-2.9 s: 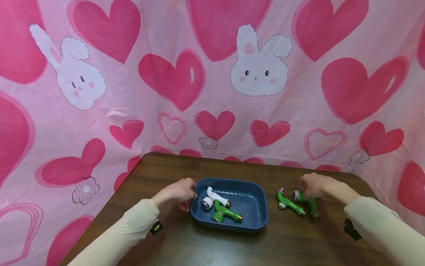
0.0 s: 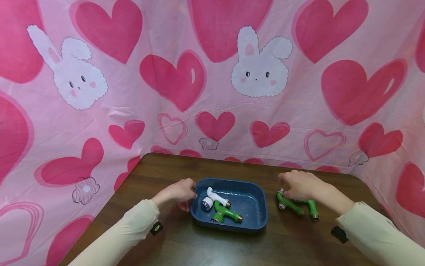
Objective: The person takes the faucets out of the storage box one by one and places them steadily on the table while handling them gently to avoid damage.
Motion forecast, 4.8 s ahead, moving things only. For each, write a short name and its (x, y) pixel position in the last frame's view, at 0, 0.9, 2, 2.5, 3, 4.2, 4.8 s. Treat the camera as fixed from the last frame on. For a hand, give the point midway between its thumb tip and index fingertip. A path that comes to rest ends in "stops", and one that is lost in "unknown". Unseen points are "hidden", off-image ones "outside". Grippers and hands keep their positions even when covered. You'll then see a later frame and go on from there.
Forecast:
right hand: (283, 193) (275, 193) (267, 192) (264, 192) (261, 192) (250, 195) (246, 196)

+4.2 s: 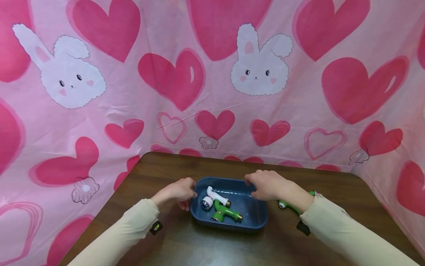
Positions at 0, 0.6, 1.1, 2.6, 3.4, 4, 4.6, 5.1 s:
right hand: (250, 195) (246, 196) (244, 197) (234, 200) (231, 204) (229, 205) (228, 209) (229, 213)

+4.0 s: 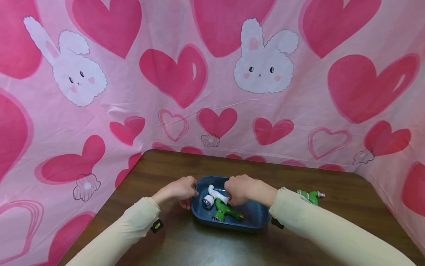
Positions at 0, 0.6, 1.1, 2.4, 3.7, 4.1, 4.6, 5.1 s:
right hand: (231, 205) (230, 209) (231, 213) (229, 215) (231, 213) stops

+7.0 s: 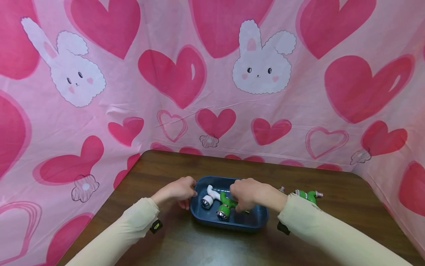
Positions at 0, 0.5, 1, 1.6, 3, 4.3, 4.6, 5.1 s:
green faucet: (230, 204) (232, 204) (234, 205) (235, 204) (240, 203) (247, 201) (249, 201) (252, 201)
right hand: (237, 211) (238, 212) (241, 212) (244, 212) (249, 213) (256, 214) (259, 215) (262, 215)

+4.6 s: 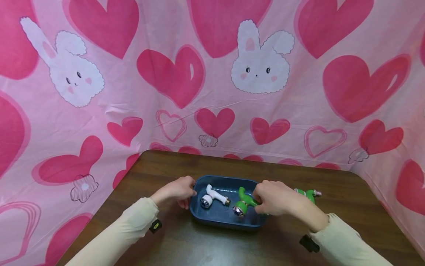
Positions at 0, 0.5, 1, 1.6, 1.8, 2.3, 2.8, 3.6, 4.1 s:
green faucet: (248, 200) (251, 200) (253, 199) (258, 198) (260, 198) (263, 198) (267, 199) (274, 200) (277, 201)
right hand: (257, 214) (261, 214) (265, 214) (268, 214) (270, 213) (273, 214) (278, 215) (288, 216) (291, 217)

